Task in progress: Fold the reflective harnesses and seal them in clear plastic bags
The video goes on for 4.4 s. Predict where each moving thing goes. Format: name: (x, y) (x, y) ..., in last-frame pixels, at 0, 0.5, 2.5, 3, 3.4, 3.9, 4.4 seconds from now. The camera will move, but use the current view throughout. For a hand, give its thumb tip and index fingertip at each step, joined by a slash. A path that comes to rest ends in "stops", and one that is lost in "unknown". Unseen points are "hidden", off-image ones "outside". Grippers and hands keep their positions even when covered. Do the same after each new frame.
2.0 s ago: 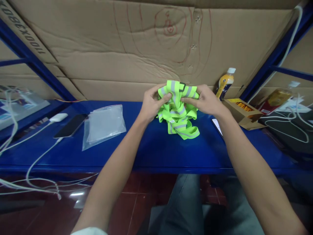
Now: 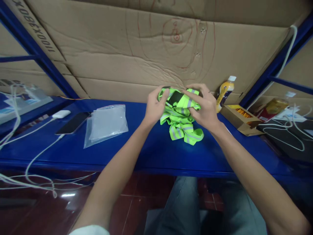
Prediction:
neon green reflective harness: (180, 112) (178, 114) (170, 96) (170, 109) (169, 120) (173, 120) (173, 122)
left hand: (172, 88)/(172, 92) (152, 83)/(155, 90) unknown
right hand: (188, 104)/(179, 92) (178, 106)/(184, 106) (282, 65)/(292, 81) unknown

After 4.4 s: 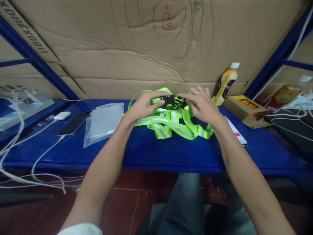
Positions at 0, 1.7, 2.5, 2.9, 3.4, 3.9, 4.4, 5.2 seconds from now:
neon green reflective harness: (171, 117) (180, 105) (176, 114) (174, 112) (174, 113) (166, 108) (170, 110) (191, 77)
left hand: (168, 101)/(171, 96) (172, 103)/(170, 80) (167, 98)/(174, 94) (172, 96)/(171, 98) (175, 101)/(176, 96) (169, 90)/(167, 101) (170, 99)/(174, 96) (167, 82)/(170, 104)

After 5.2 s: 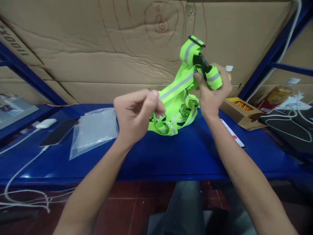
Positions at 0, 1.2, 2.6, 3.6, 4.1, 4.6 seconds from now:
neon green reflective harness: (185, 82) (173, 102) (159, 107) (157, 114) (158, 116) (160, 119)
left hand: (159, 89)/(164, 111) (125, 82)/(121, 79) (167, 106)/(160, 97) (161, 103)/(152, 104) (148, 93)/(147, 101) (153, 86)/(162, 103)
right hand: (183, 91)/(187, 70) (185, 84)/(187, 85) (163, 107)/(172, 107) (162, 114)/(157, 92) (152, 114)/(161, 107) (162, 124)/(170, 118)

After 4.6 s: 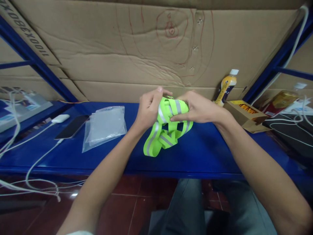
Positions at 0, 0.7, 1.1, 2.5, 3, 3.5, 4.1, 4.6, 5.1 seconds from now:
neon green reflective harness: (169, 117) (168, 112) (175, 110) (176, 112) (176, 113) (178, 114) (182, 113) (183, 113) (193, 106)
clear plastic zip bag: (107, 124) (107, 124) (107, 124) (107, 124) (107, 124) (107, 124) (117, 124) (121, 118) (157, 116)
left hand: (165, 87)/(171, 103) (174, 100)/(170, 108) (174, 102)/(173, 105) (180, 100)/(179, 100) (168, 96)/(181, 100) (161, 94)/(169, 94) (138, 108)/(118, 101) (143, 109)/(119, 92) (174, 127)/(175, 95)
right hand: (170, 122)/(178, 117) (165, 128)/(163, 98) (169, 122)/(185, 115) (180, 100)/(175, 97) (170, 114)/(177, 99) (173, 114)/(180, 102) (177, 112)/(184, 101) (178, 112)/(184, 101) (193, 104)/(192, 92)

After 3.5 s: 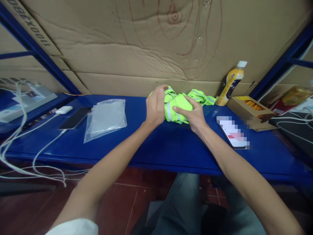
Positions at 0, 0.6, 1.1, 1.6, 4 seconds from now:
neon green reflective harness: (178, 108) (183, 108) (183, 107) (194, 100) (173, 113)
clear plastic zip bag: (108, 116) (117, 116) (121, 111) (154, 108) (152, 113)
left hand: (160, 86)/(169, 87) (138, 101)/(118, 94) (143, 103)/(119, 84) (173, 122)/(175, 88) (172, 120)/(172, 107)
right hand: (172, 108)/(180, 96) (177, 106)/(185, 96) (178, 106)/(185, 95) (193, 98)/(194, 85) (173, 118)/(176, 118)

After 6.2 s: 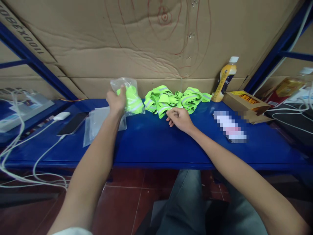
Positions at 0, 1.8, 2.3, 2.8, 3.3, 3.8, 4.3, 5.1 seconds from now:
neon green reflective harness: (160, 101) (156, 96) (160, 85) (174, 88) (162, 95) (163, 89) (179, 87) (160, 99)
right hand: (163, 111)/(168, 117) (170, 98)/(170, 100) (168, 94)/(174, 80) (181, 90)/(186, 87) (167, 103)/(180, 102) (165, 105)/(172, 88) (173, 81)/(179, 85) (166, 95)/(168, 79)

